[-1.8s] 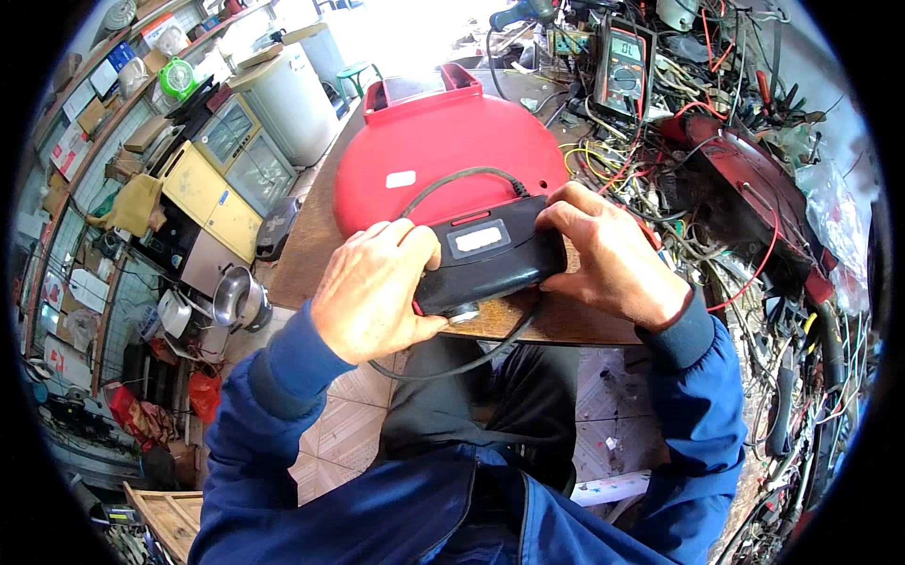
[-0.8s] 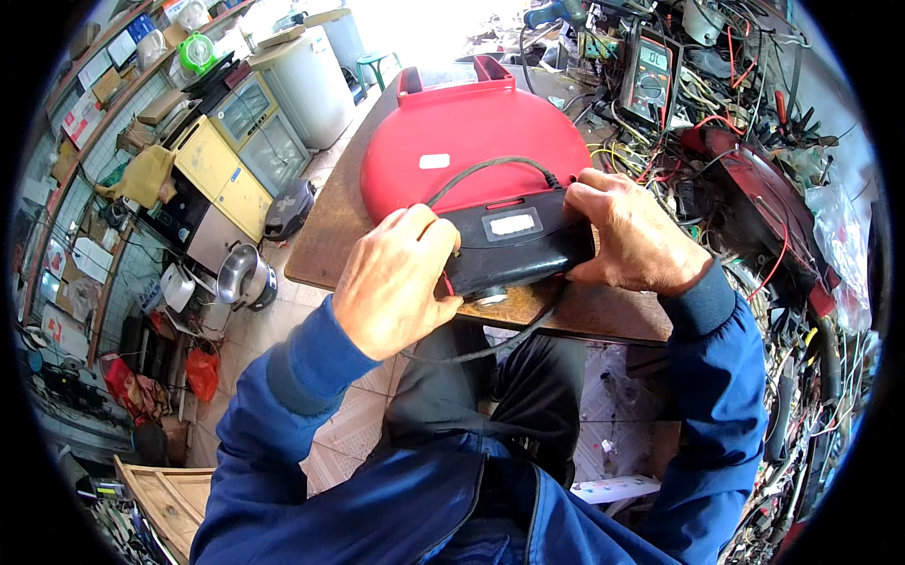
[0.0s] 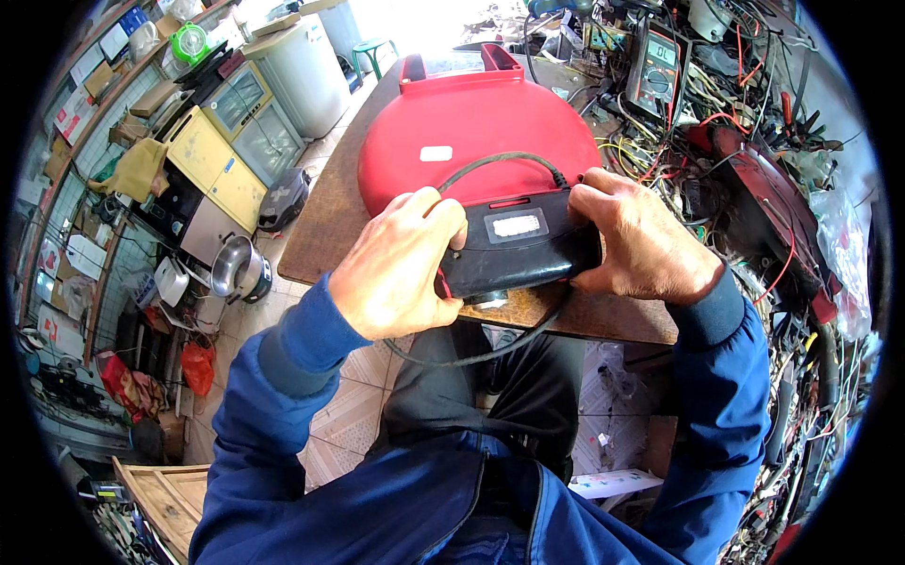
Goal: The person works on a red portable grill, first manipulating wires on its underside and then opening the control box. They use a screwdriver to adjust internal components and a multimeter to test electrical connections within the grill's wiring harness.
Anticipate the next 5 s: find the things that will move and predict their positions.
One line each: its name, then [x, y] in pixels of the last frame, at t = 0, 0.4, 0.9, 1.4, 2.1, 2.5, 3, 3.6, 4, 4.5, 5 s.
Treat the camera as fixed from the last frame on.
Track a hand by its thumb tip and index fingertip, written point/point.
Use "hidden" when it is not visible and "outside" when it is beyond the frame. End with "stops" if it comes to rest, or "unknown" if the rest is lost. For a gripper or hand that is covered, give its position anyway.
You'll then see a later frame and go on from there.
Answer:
red portable electric grill: [478, 153] [483, 153] [478, 152] [475, 151] [482, 143] [494, 148] [519, 150] [518, 145] [519, 143] stops
round black and silver control knob: [488, 299] [488, 299] [491, 302] [491, 305] [487, 383] [626, 296] [620, 193] stops
curved glossy black plastic cover: [519, 266] [525, 268] [524, 267] [527, 266] [536, 255] [534, 258] [518, 255] [522, 248] stops
flat black panel with white label: [516, 226] [518, 225] [518, 227] [518, 229] [533, 215] [526, 214] [511, 207] stops
left hand: [450, 290]/[449, 241] [443, 301]/[457, 240] [448, 318]/[472, 241] [451, 314]/[473, 242] [462, 298]/[482, 225] [457, 293]/[478, 218] [441, 279]/[453, 212] [449, 275]/[453, 232] [450, 281]/[456, 228] [453, 278]/[446, 226] [468, 284]/[449, 228]
right hand: [586, 272]/[582, 217] [502, 328]/[559, 295] [465, 311]/[510, 298] [469, 306]/[508, 308] [454, 385]/[502, 389] [593, 301]/[622, 282] [634, 207]/[666, 182] [629, 224]/[648, 202] [618, 233]/[635, 210] [612, 239]/[623, 214] [578, 272]/[587, 228]

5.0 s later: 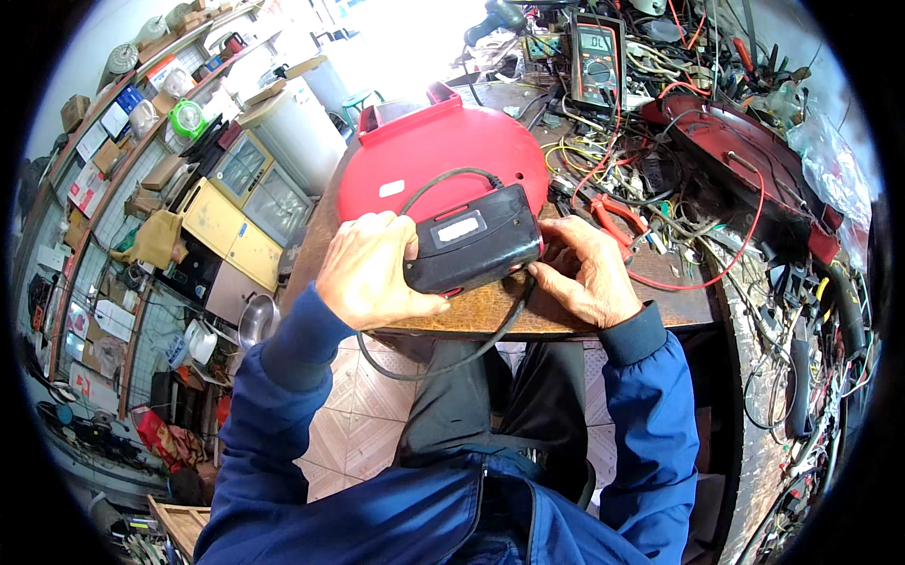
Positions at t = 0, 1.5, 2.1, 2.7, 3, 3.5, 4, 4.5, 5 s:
red portable electric grill: [443, 167] [423, 172] [417, 173] [412, 174] [413, 173] [414, 177] [420, 177] [431, 176] [435, 173]
curved glossy black plastic cover: [475, 264] [455, 271] [474, 268] stops
left hand: [428, 301]/[402, 254] [440, 295]/[418, 254] [442, 298]/[419, 259] [445, 298]/[423, 257] [446, 299]/[425, 258] [443, 298]/[426, 260] [441, 303]/[413, 253] [447, 308]/[391, 266] [439, 293]/[428, 255]
right hand: [532, 273]/[537, 230] [479, 287]/[480, 238] [514, 277]/[519, 219] [520, 277]/[526, 217] [529, 284]/[535, 219] [540, 276]/[531, 225] [521, 277]/[542, 211] [514, 287]/[548, 247] [528, 285]/[549, 249]

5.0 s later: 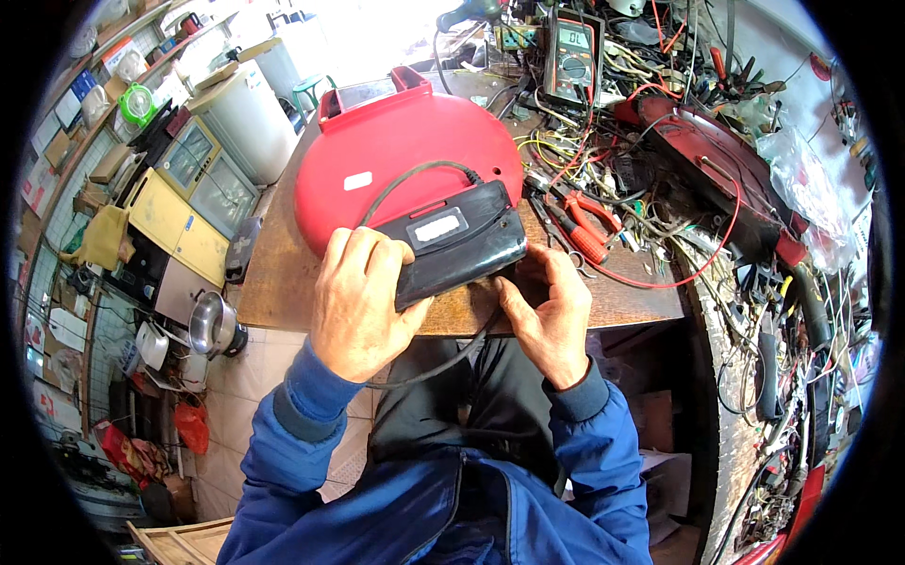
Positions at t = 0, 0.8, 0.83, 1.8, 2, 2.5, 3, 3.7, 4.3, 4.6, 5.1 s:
red portable electric grill: [409, 167] [424, 207] [426, 211] [432, 255] [438, 263] [434, 285] [416, 283] [368, 265] [335, 295] [336, 299] [349, 293]
curved glossy black plastic cover: [455, 264] [432, 333] [432, 339] [425, 380] [425, 378] [446, 371] [438, 355] [444, 347] [418, 397] [428, 401] [603, 366]
flat black panel with white label: [437, 229] [422, 293] [423, 299] [417, 349] [422, 355] [447, 353] [441, 335] [425, 325] [402, 356] stops
left hand: [413, 296]/[403, 258] [376, 368]/[370, 336] [376, 374]/[370, 341] [379, 414]/[387, 383] [373, 409]/[387, 380] [444, 393]/[454, 347] [449, 374]/[464, 335] [346, 382]/[351, 347] [367, 371]/[389, 351] [370, 388]/[402, 382] [378, 434]/[359, 407]
right hand: [503, 284]/[526, 248] [462, 360]/[477, 299] [462, 365]/[476, 307] [457, 411]/[471, 349] [462, 399]/[471, 337] [475, 375]/[477, 323] [510, 358]/[481, 309] [514, 332]/[546, 289] [382, 407]/[387, 372] [399, 411]/[399, 405] [580, 391]/[608, 407]

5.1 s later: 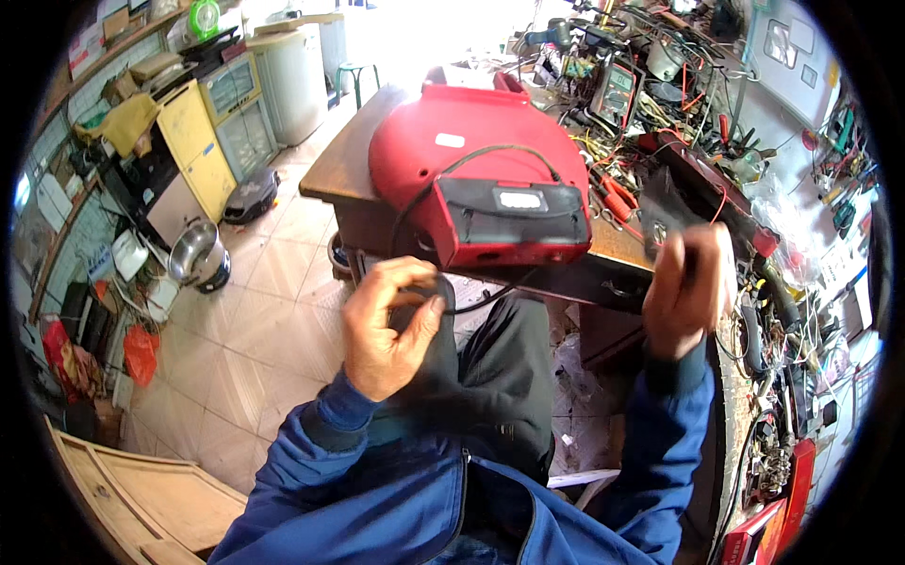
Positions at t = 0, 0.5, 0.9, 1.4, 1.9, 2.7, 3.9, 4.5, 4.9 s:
red portable electric grill: [478, 153] [483, 136] [495, 125] [512, 113] [519, 121] [522, 121] [498, 116] [490, 115] [467, 106]
curved glossy black plastic cover: [665, 216] [617, 166] [627, 180] stops
flat black panel with white label: [519, 202] [519, 202] [511, 189] [521, 173] [516, 184] [520, 188] [613, 158] [600, 148] [600, 148]
left hand: [442, 304]/[431, 272] [473, 282]/[440, 176] [460, 261]/[432, 167] [478, 253]/[473, 166] [488, 247]/[495, 173] [486, 241]/[505, 178] [450, 252]/[455, 194] [470, 258]/[456, 212] [482, 258]/[462, 218]
right hand: [652, 233]/[670, 249] [603, 168]/[619, 171] [609, 194]/[615, 188] [580, 238]/[585, 233] [569, 263]/[581, 236] [557, 258]/[581, 211] [635, 177]/[639, 169] [605, 237]/[603, 242] [608, 230]/[605, 235]

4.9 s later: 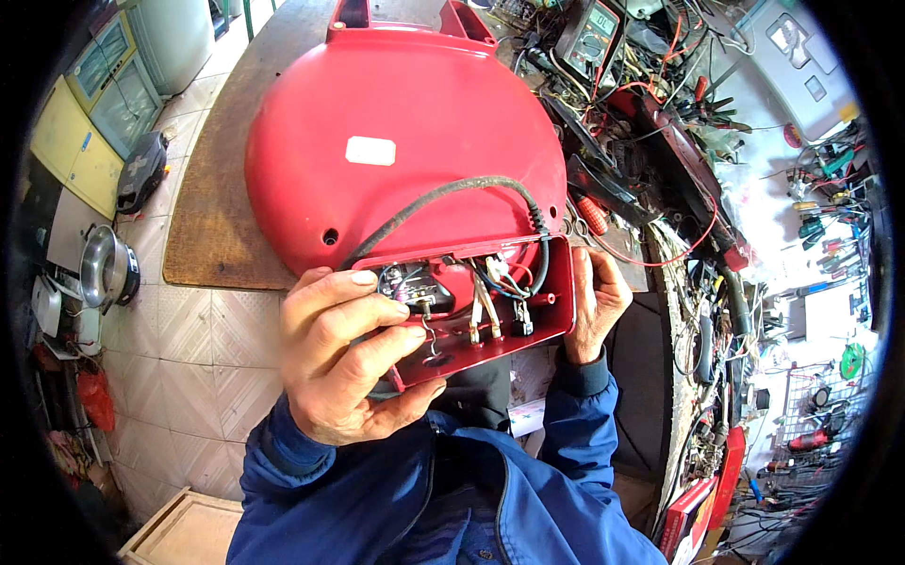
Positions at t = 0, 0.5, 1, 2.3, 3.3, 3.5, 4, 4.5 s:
left hand: [445, 384]/[410, 335] [448, 389]/[404, 331] [426, 333]/[420, 310] [501, 284]/[491, 278] [294, 340]/[249, 367] outside outside outside
right hand: [577, 250]/[571, 251] [571, 250]/[568, 255] [570, 251]/[568, 253] [574, 247]/[569, 250] [571, 251]/[570, 254] [595, 254]/[590, 254] unknown

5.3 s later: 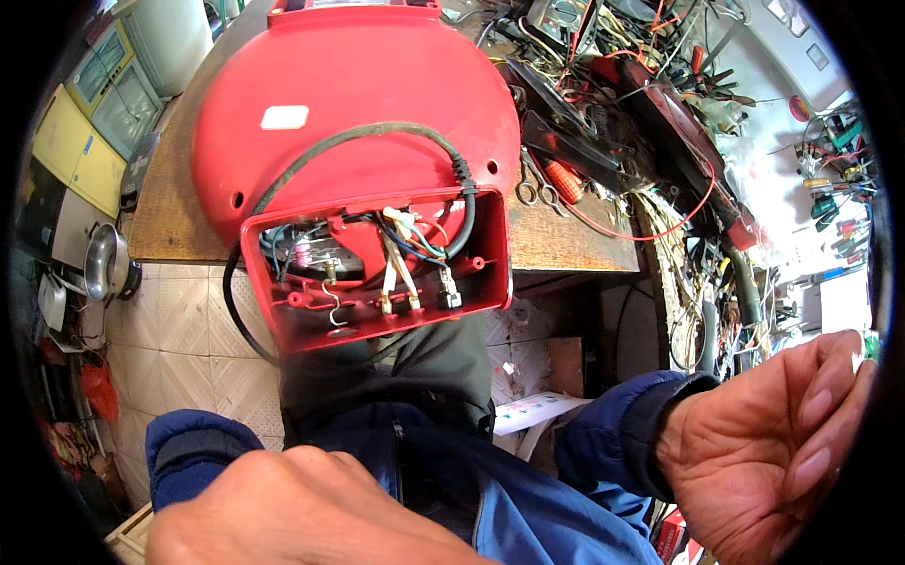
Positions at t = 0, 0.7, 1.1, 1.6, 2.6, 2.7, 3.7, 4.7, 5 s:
left hand: outside outside [259, 522]/[217, 506] [135, 359]/[140, 377] [188, 163]/[181, 209] [190, 163]/[181, 210] [202, 159]/[194, 209] [194, 167]/[184, 216] [197, 163]/[187, 215]

